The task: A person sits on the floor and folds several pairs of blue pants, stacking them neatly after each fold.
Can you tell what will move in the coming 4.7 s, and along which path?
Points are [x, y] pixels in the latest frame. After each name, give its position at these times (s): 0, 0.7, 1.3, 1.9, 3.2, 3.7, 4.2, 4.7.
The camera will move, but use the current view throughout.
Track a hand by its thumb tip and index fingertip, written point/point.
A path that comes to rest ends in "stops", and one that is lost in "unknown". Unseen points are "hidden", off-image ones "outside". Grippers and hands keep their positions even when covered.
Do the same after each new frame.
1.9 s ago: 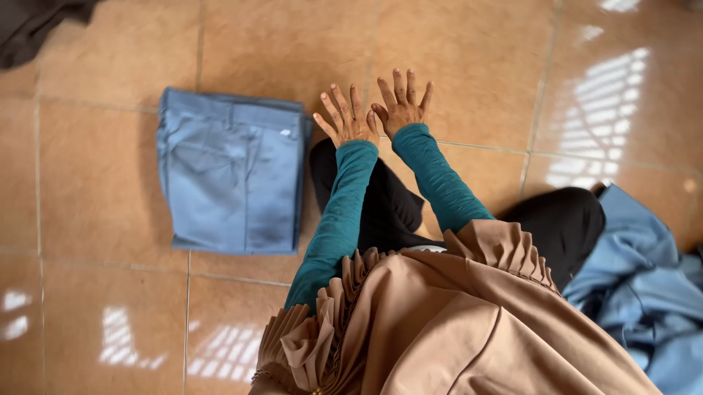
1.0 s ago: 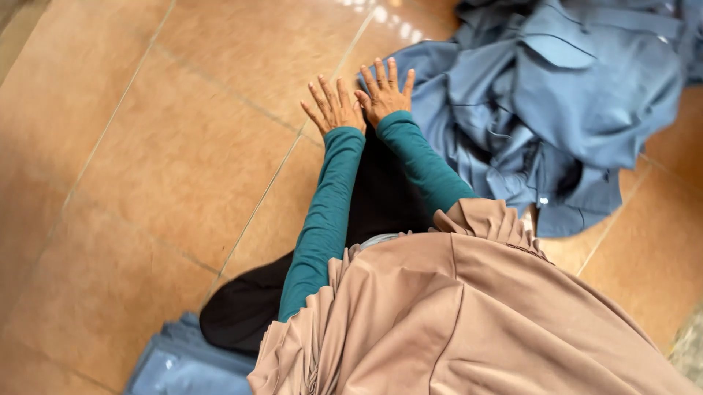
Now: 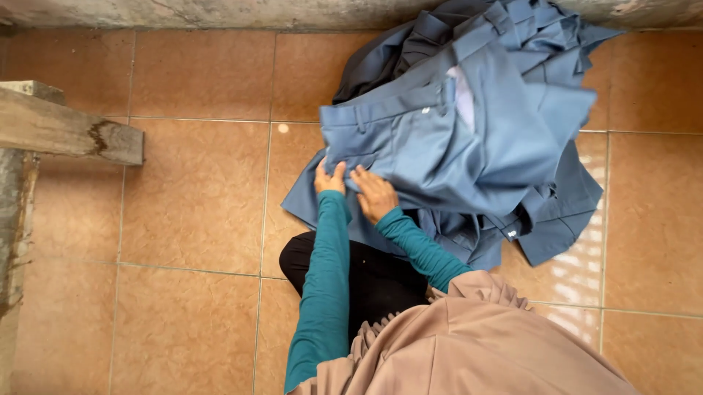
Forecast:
blue pants: [467, 132] [483, 115] [491, 94] [444, 123] [314, 284] [297, 335] [304, 340] [300, 342]
left hand: [343, 160]/[326, 154] [436, 102]/[405, 97] [349, 136]/[356, 143] [294, 183]/[287, 191] [309, 370]/[329, 352] outside [347, 354]/[329, 353] [309, 392]/[306, 393]
right hand: [356, 190]/[350, 171] [465, 71]/[461, 60] [382, 153]/[384, 142] [406, 167]/[401, 164] [327, 315]/[324, 316] [354, 283]/[338, 289] [327, 296]/[299, 295] [318, 235]/[312, 228]

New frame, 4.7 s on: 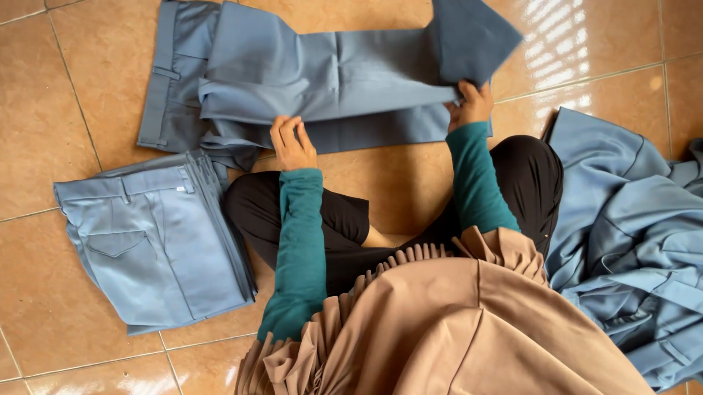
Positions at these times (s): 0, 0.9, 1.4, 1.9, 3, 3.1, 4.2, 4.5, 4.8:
blue pants: [319, 79] [326, 86] [321, 89] [321, 99] [367, 96] [357, 94] [342, 90] stops
left hand: [302, 124]/[301, 121] [304, 142]/[304, 141] [306, 153]/[301, 151] [337, 124]/[337, 111] [464, 93]/[466, 86] [405, 85]/[416, 83] [403, 99]/[390, 73] [386, 97]/[372, 74] [369, 106]/[367, 87]
right hand: [464, 85]/[471, 73] [484, 108]/[503, 97] [479, 123]/[478, 121] [467, 114]/[487, 107] [544, 76]/[556, 41] [470, 91]/[479, 49] [501, 42]/[528, 20] [464, 58]/[475, 34] [507, 73]/[525, 44]

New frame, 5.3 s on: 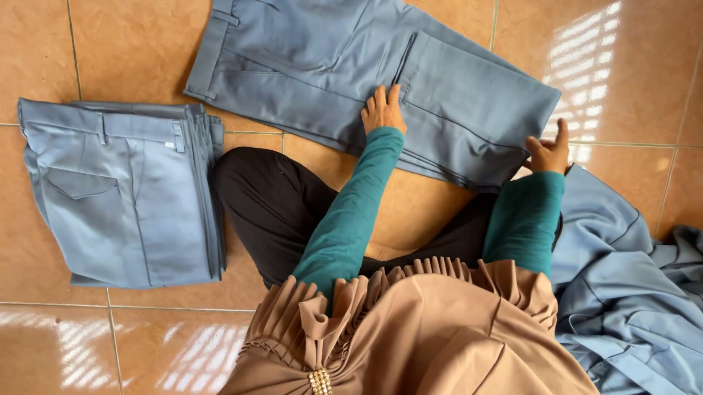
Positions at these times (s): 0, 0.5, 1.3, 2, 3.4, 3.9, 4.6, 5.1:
blue pants: [371, 79] [381, 78] [375, 77] [379, 86] [417, 90] [411, 90] [414, 94] [420, 90]
left hand: [390, 115]/[397, 89] [361, 135]/[361, 129] [362, 143]/[356, 141] [390, 134]/[393, 107] [378, 118]/[378, 105] [361, 100]/[357, 108] [392, 116]/[392, 87] [401, 106]/[400, 79]
right hand: [531, 140]/[558, 124] [401, 144]/[402, 135] [407, 148]/[409, 143] [544, 131]/[549, 118] [457, 129]/[460, 98] [454, 126]/[463, 98] [396, 121]/[400, 97] [495, 75]/[519, 57]

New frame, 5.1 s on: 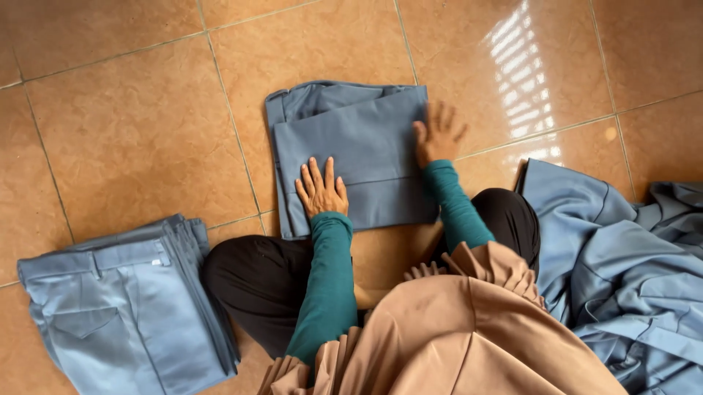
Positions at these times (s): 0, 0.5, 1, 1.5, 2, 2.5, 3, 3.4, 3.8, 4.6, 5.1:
blue pants: [351, 159] [354, 148] [353, 146] [360, 141] [353, 138] [351, 143] [353, 149] [359, 147] [369, 154] [311, 220] [359, 169]
left hand: [340, 178]/[330, 158] [341, 172]/[332, 150] [339, 171]/[330, 149] [343, 167]/[332, 144] [342, 166]/[330, 145] [341, 167]/[329, 146] [340, 170]/[328, 149] [333, 171]/[310, 159] [334, 193]/[289, 195] [313, 221]/[294, 214] [366, 215]/[342, 198]
right hand: [411, 126]/[425, 105] [398, 99]/[401, 74] [362, 97]/[388, 99] [413, 54]/[435, 69] [366, 158]/[374, 130] [385, 123]/[397, 96] [392, 164]/[404, 141] [418, 158]/[433, 137] [426, 179]/[441, 144] [398, 226]/[395, 223] [421, 211]/[430, 194]

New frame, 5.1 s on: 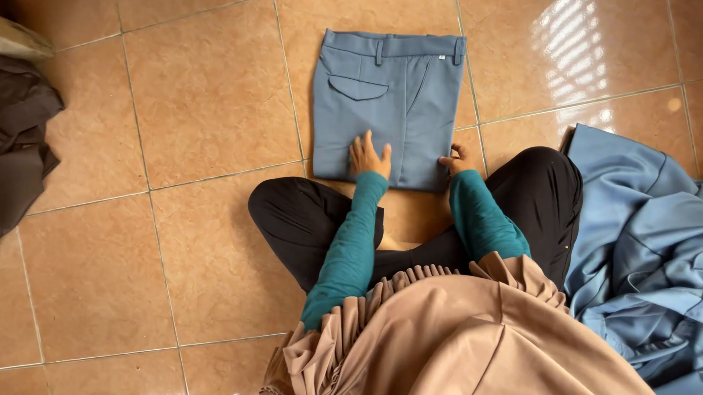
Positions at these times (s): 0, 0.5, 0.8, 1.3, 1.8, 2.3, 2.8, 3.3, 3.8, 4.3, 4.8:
blue pants: [387, 110] [394, 105] [393, 101] [388, 108] [382, 97] [393, 101] [406, 106] [408, 101] [332, 139] [186, 287] [187, 294]
left hand: [389, 146]/[369, 129] [425, 146]/[423, 122] [360, 115]/[349, 96] [397, 90]/[395, 66] [348, 67]/[334, 47] [364, 136]/[345, 122] [351, 132]/[321, 130] [349, 129]/[341, 132] [271, 146]/[248, 143] [135, 323]/[125, 325] [157, 336]/[145, 343]
right hand: [442, 158]/[452, 143] [431, 127]/[441, 105] [425, 124]/[436, 102] [401, 79]/[411, 55] [397, 57]/[407, 31] [400, 115]/[411, 90] [446, 103]/[475, 73] [442, 98]/[458, 89] [353, 124]/[355, 111] [217, 270]/[212, 250] [218, 299]/[225, 266]

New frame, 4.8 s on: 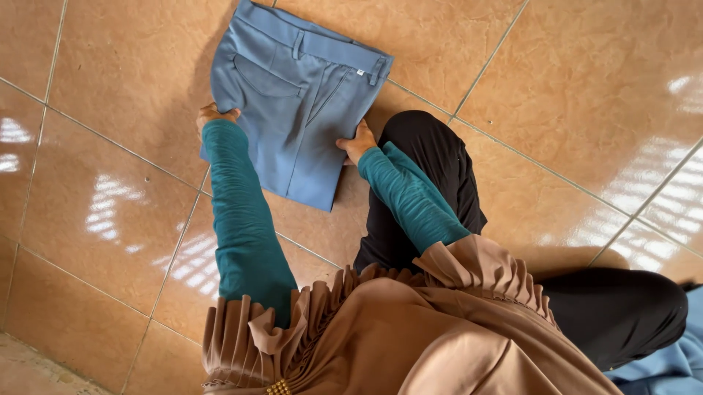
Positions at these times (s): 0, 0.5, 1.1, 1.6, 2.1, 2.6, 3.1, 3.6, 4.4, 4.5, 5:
blue pants: [292, 104] [301, 105] [317, 77] [317, 77] [317, 77] [317, 77] hidden hidden hidden hidden hidden
left hand: [241, 114]/[224, 108] [268, 81]/[240, 68] [336, 82]/[322, 68] [505, 70]/[496, 44] [616, 145]/[614, 121] outside outside/[680, 389] outside outside outside outside
right hand: [337, 142]/[360, 118] [352, 106]/[371, 71] [369, 85]/[385, 54] [522, 92]/[557, 75] [630, 160]/[667, 157] outside outside outside outside outside outside

